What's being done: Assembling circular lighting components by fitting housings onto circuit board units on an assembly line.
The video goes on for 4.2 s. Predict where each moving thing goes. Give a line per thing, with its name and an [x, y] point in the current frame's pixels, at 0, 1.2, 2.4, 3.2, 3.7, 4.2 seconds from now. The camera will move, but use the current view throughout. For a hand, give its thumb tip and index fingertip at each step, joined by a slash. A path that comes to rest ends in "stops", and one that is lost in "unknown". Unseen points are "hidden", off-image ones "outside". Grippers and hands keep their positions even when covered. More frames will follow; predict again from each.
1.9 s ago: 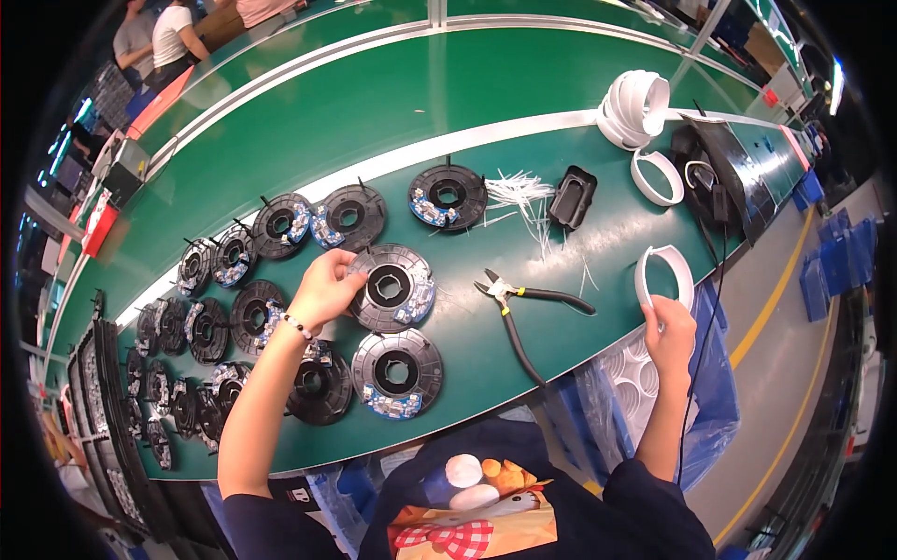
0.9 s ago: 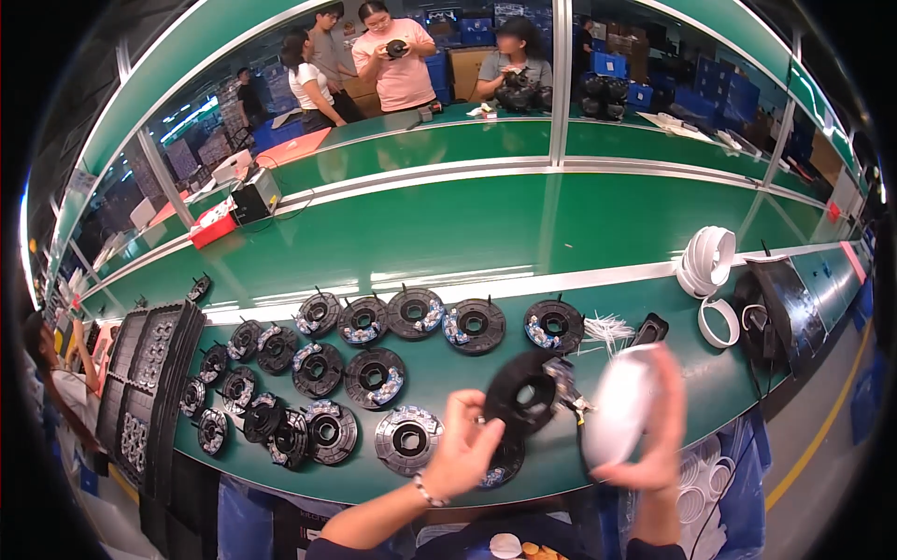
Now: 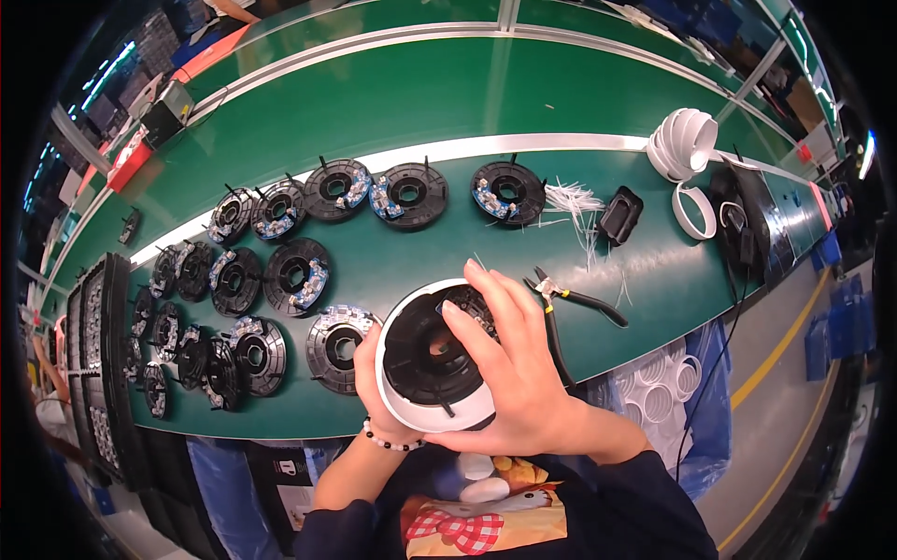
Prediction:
white plastic ring housing: [440, 356] [421, 339] [442, 373] [421, 375] [420, 386] [401, 431]
black disc with circuit board: [440, 349] [423, 339] [443, 396] [421, 379] [417, 385] [393, 443]
left hand: [353, 328]/[420, 298] [366, 355]/[414, 288] [389, 399]/[385, 354] [326, 395]/[357, 296] [394, 410]/[364, 338] [385, 445]/[357, 403]
right hand: [448, 424]/[452, 302] [424, 410]/[437, 277] [474, 399]/[483, 341] [460, 410]/[448, 404] [444, 358]/[445, 307] [419, 420]/[426, 375]

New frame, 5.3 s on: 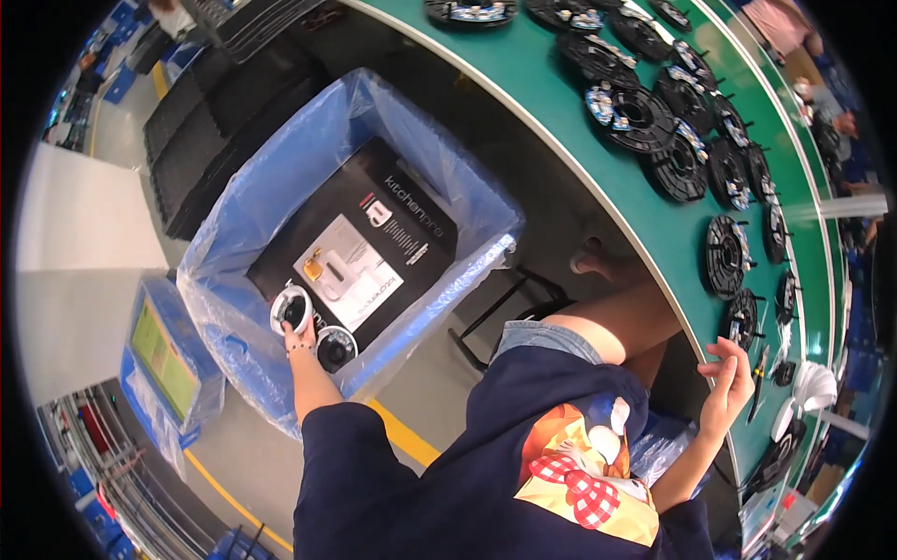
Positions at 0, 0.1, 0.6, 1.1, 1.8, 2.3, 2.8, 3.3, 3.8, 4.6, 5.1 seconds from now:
white plastic ring housing: [783, 419] [783, 419] [783, 419] [780, 415] [750, 394] [752, 388] [814, 359] [811, 356] [790, 352] [791, 319] [390, 222]
black disc with circuit board: [741, 319] [741, 319] [741, 319] [741, 319] [738, 331] [761, 305] [773, 332] [766, 333] [772, 346] [774, 313] [388, 225]
left hand: [280, 319]/[294, 313] [277, 323]/[288, 318] [556, 251]/[541, 214] outside [737, 315]/[752, 305] [760, 288]/[764, 276] [773, 298]/[772, 307] [766, 274]/[773, 308] [751, 254]/[776, 314] [783, 303]/[770, 264] [329, 222]/[351, 201]
right hand: [731, 356]/[723, 342] [731, 360]/[723, 347] [782, 381]/[779, 375] [767, 414]/[771, 418] [710, 417]/[723, 412] [711, 406]/[760, 361] [762, 373]/[817, 349] [757, 381]/[815, 341] [743, 382]/[805, 333] [721, 356]/[793, 322] [648, 348]/[715, 289]

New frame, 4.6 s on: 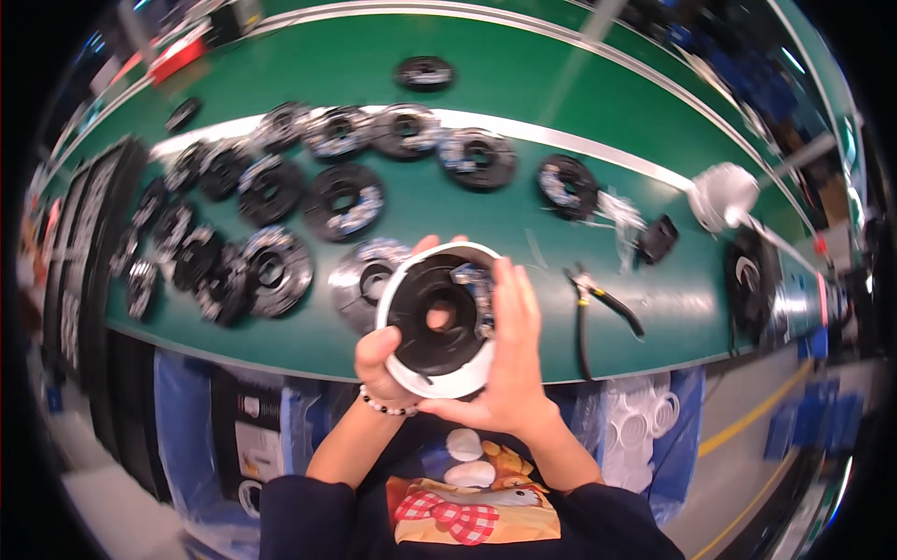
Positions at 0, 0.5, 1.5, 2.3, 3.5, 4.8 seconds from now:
white plastic ring housing: [443, 321] [206, 440] [245, 437] [378, 412] [480, 362] [493, 337]
black disc with circuit board: [440, 318] [225, 429] [292, 419] [389, 392] [447, 372] [473, 346]
black disc with circuit board: [425, 73] [425, 73] [425, 73] [425, 73] [425, 73] [550, 145]
left hand: [393, 329]/[438, 240] [200, 448]/[202, 428] [257, 426]/[264, 393] [323, 404]/[351, 359] [389, 385]/[401, 333] [421, 346]/[437, 308]
right hand: [426, 400]/[504, 285] [390, 417]/[368, 347] [303, 385]/[304, 372] [420, 335]/[414, 334] [435, 338]/[448, 320] [555, 161]/[552, 155]

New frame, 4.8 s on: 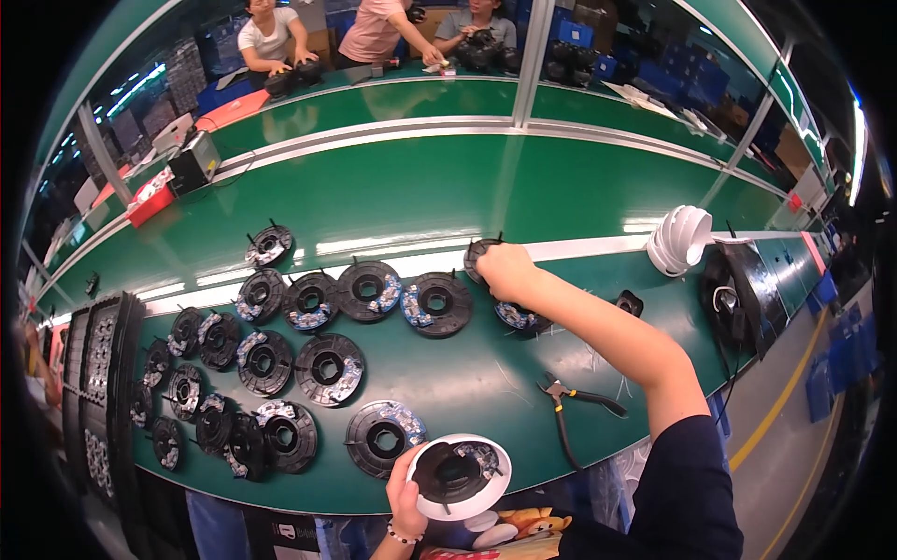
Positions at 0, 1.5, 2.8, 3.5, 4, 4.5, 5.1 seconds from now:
white plastic ring housing: [458, 476] [374, 522] outside outside outside outside hidden
black disc with circuit board: [457, 472] [377, 521] outside outside outside outside hidden
black disc with circuit board: [489, 263] hidden hidden hidden hidden [491, 281] [491, 281]
black disc with circuit board: [269, 246] [341, 222] [508, 400] stops
left hand: [413, 482]/[422, 445] [335, 532]/[343, 502] outside outside outside outside outside
right hand: [498, 278]/[494, 273] [364, 228]/[361, 224] [473, 467]/[465, 452] [369, 485]/[335, 480] [365, 485]/[333, 480] [359, 501]/[337, 491] [355, 519]/[341, 507]

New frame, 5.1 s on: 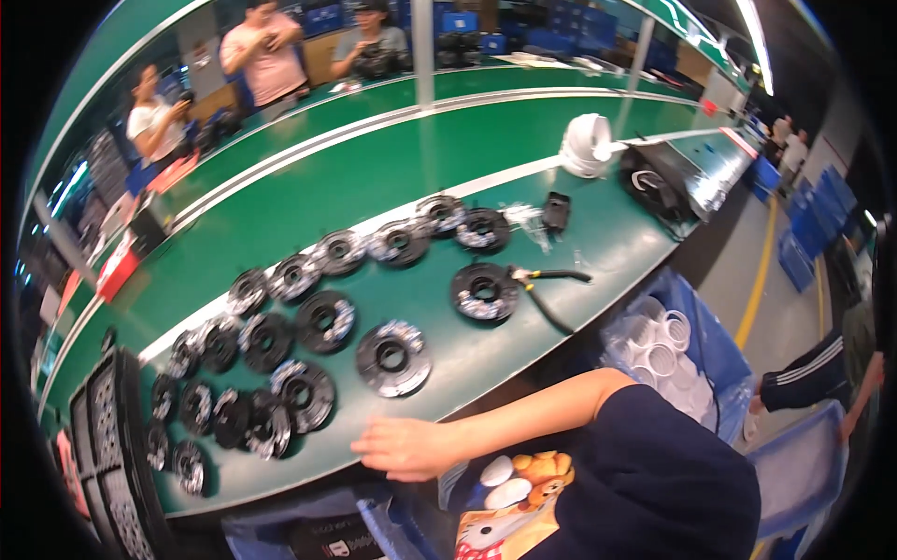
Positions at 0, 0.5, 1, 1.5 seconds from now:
white plastic ring housing: [596, 139] [595, 127] [603, 113] [545, 294]
left hand: outside [283, 531]/[236, 514] unknown
right hand: [391, 468]/[373, 456] [568, 145]/[587, 133] [588, 122]/[591, 126] [549, 364]/[544, 343]

